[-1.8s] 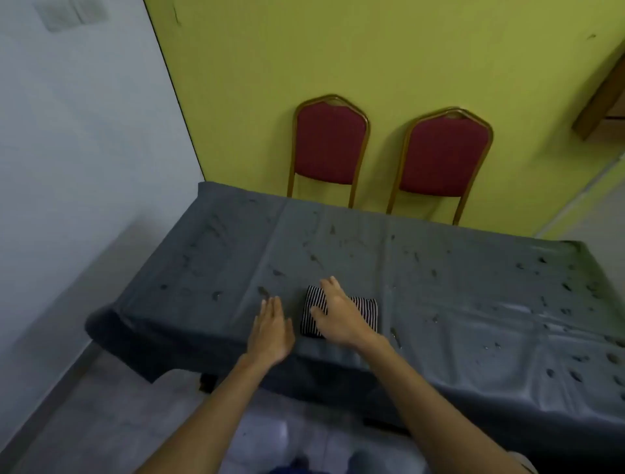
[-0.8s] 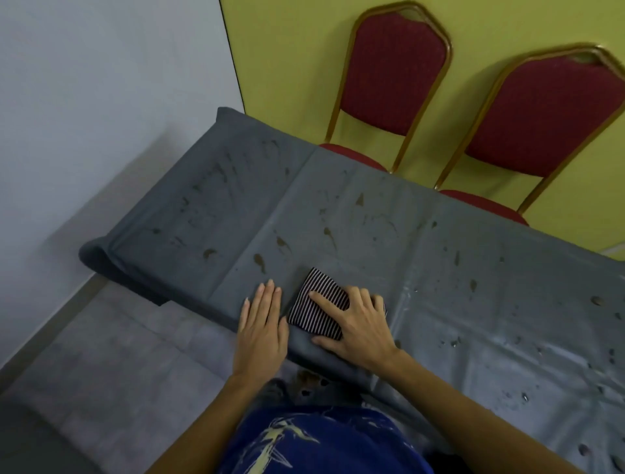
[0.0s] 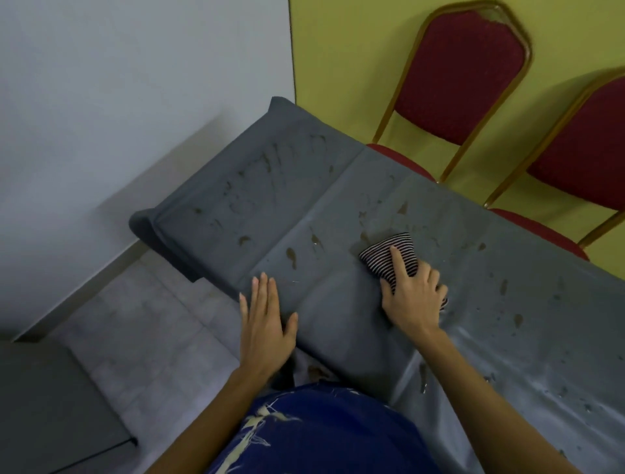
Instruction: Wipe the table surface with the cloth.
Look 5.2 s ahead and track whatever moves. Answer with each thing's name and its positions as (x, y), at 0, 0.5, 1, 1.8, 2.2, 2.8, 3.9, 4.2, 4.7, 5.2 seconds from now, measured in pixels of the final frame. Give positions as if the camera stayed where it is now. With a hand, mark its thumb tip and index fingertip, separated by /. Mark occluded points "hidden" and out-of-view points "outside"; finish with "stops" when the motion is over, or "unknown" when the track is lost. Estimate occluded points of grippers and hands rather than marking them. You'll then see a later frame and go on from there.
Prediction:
black and white striped cloth: (396, 262) (303, 298) (275, 274) (254, 269) (310, 212) (321, 212) (210, 234) (278, 186) (187, 214) (216, 169)
left hand: (294, 313)/(268, 279) (285, 319)/(253, 282) (289, 318)/(253, 284) (276, 309)/(244, 282) (281, 308)/(232, 275) (271, 304)/(234, 272) (205, 260)/(197, 245) (199, 256)/(187, 241) (190, 243)/(186, 234) (182, 236)/(167, 222)
right hand: (383, 282)/(400, 250) (298, 319)/(294, 286) (273, 290)/(278, 262) (251, 288)/(253, 260) (298, 216)/(309, 197) (316, 205)/(327, 189) (206, 242)/(208, 223) (278, 182)/(285, 167) (192, 231)/(197, 203) (219, 180)/(226, 156)

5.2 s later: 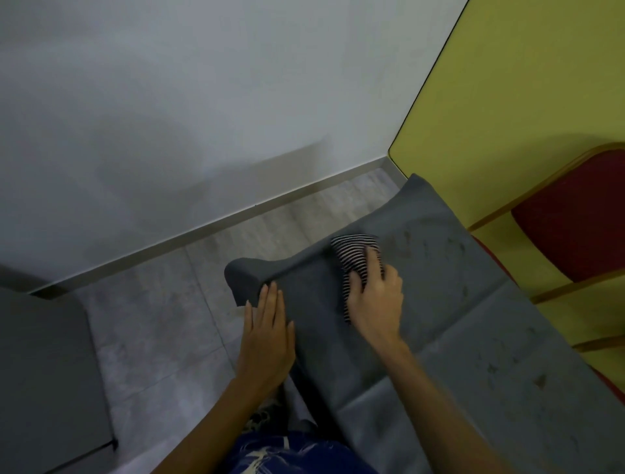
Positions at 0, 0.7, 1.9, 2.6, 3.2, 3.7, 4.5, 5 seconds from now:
black and white striped cloth: (357, 264) (350, 258) (395, 250) (347, 258) (448, 214) (459, 229) (400, 241) (479, 268)
left hand: (290, 321)/(276, 293) (289, 324)/(275, 294) (292, 322)/(276, 293) (342, 304)/(329, 282) (359, 282)/(356, 253) (378, 269)/(371, 243) (374, 280)/(377, 244) (379, 269)/(373, 243)
right hand: (354, 276)/(372, 250) (349, 273)/(357, 248) (396, 260)/(402, 239) (341, 279)/(358, 251) (442, 223)/(465, 211) (466, 241)/(479, 219) (393, 256)/(415, 235) (486, 283)/(507, 266)

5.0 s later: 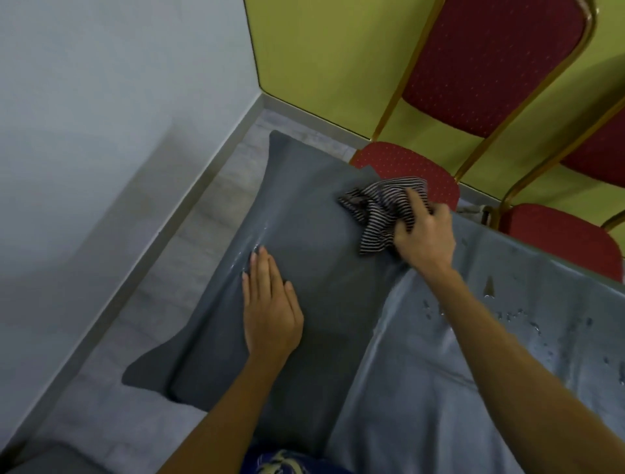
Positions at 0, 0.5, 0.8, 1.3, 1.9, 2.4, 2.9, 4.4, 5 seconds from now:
black and white striped cloth: (387, 210) (250, 256) (244, 255) (365, 226) (312, 264) (450, 279) (390, 304) (392, 322) (468, 274)
left hand: (284, 284)/(264, 257) (254, 326)/(240, 295) (258, 336)/(242, 302) (253, 332)/(235, 300) (288, 296)/(275, 263) (289, 290)/(275, 258) (310, 296)/(299, 264) (353, 303)/(341, 272) (405, 292)/(389, 262)
right hand: (400, 223)/(412, 192) (246, 270)/(260, 232) (242, 285)/(247, 239) (364, 237)/(382, 203) (318, 293)/(320, 255) (450, 296)/(472, 268) (390, 337)/(399, 298) (376, 354)/(398, 319) (460, 293)/(484, 266)

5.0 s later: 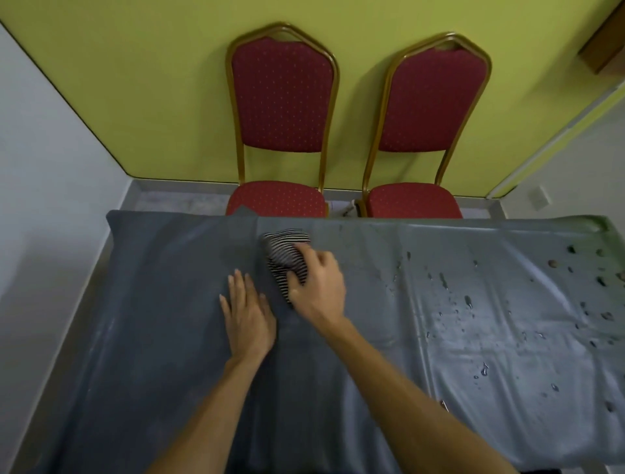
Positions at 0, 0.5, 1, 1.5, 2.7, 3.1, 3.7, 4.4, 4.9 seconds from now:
black and white striped cloth: (290, 259) (338, 221) (287, 256) (403, 250) (331, 305) (398, 297) (355, 327) (498, 342) (390, 387)
left hand: (258, 295)/(242, 277) (262, 298)/(242, 281) (262, 298)/(241, 282) (262, 298)/(242, 281) (291, 316)/(274, 289) (297, 310)/(274, 290) (319, 324)/(302, 295) (331, 342)/(311, 310) (362, 390)/(351, 348)
right hand: (291, 275)/(299, 247) (351, 231)/(359, 209) (295, 260)/(292, 231) (415, 256)/(425, 234) (319, 337)/(327, 300) (411, 320)/(411, 292) (339, 359)/(357, 325) (493, 355)/(520, 339) (380, 426)/(400, 385)

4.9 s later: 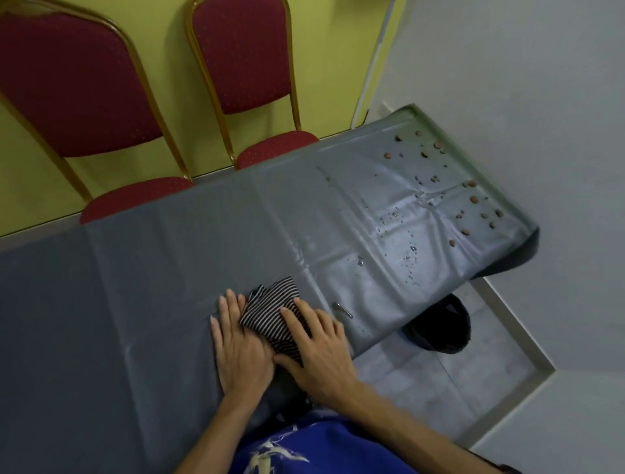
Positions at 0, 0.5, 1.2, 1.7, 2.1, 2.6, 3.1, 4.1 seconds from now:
black and white striped cloth: (275, 315) (384, 254) (387, 254) (382, 284) (414, 208) (349, 242) (357, 199) (308, 213)
left hand: (259, 332)/(237, 302) (256, 324)/(236, 303) (256, 317)/(235, 296) (344, 302)/(318, 274) (337, 282)/(316, 267) (338, 275)/(313, 263) (334, 258)/(305, 250) (315, 258)/(290, 248)
right hand: (277, 351)/(284, 308) (389, 266)/(399, 242) (400, 270)/(400, 242) (400, 299)/(381, 275) (419, 215)/(416, 190) (371, 257)/(351, 231) (363, 213)/(355, 185) (320, 222)/(305, 203)

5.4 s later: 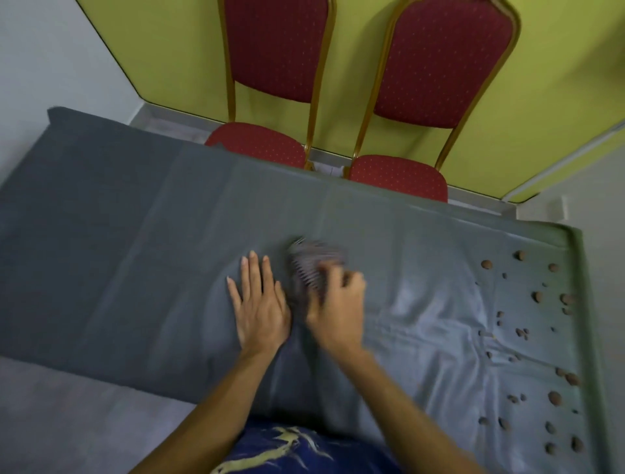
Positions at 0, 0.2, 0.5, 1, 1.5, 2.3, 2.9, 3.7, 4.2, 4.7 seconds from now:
black and white striped cloth: (316, 270) (323, 275) (384, 268) (387, 266) (233, 317) (220, 297) (259, 283) (265, 256) (289, 228) (291, 285)
left hand: (272, 288)/(258, 263) (273, 285)/(259, 261) (273, 285)/(259, 261) (261, 288)/(253, 262) (201, 339)/(176, 305) (197, 327)/(179, 309) (195, 326)/(175, 306) (233, 322)/(215, 301) (236, 323)/(215, 302) (265, 300)/(249, 276)
right hand: (318, 294)/(326, 268) (330, 300)/(337, 274) (374, 282)/(391, 266) (393, 279)/(405, 261) (249, 336)/(233, 310) (230, 315)/(221, 288) (266, 302)/(269, 275) (270, 272)/(275, 245) (297, 246)/(302, 217) (294, 311)/(294, 277)

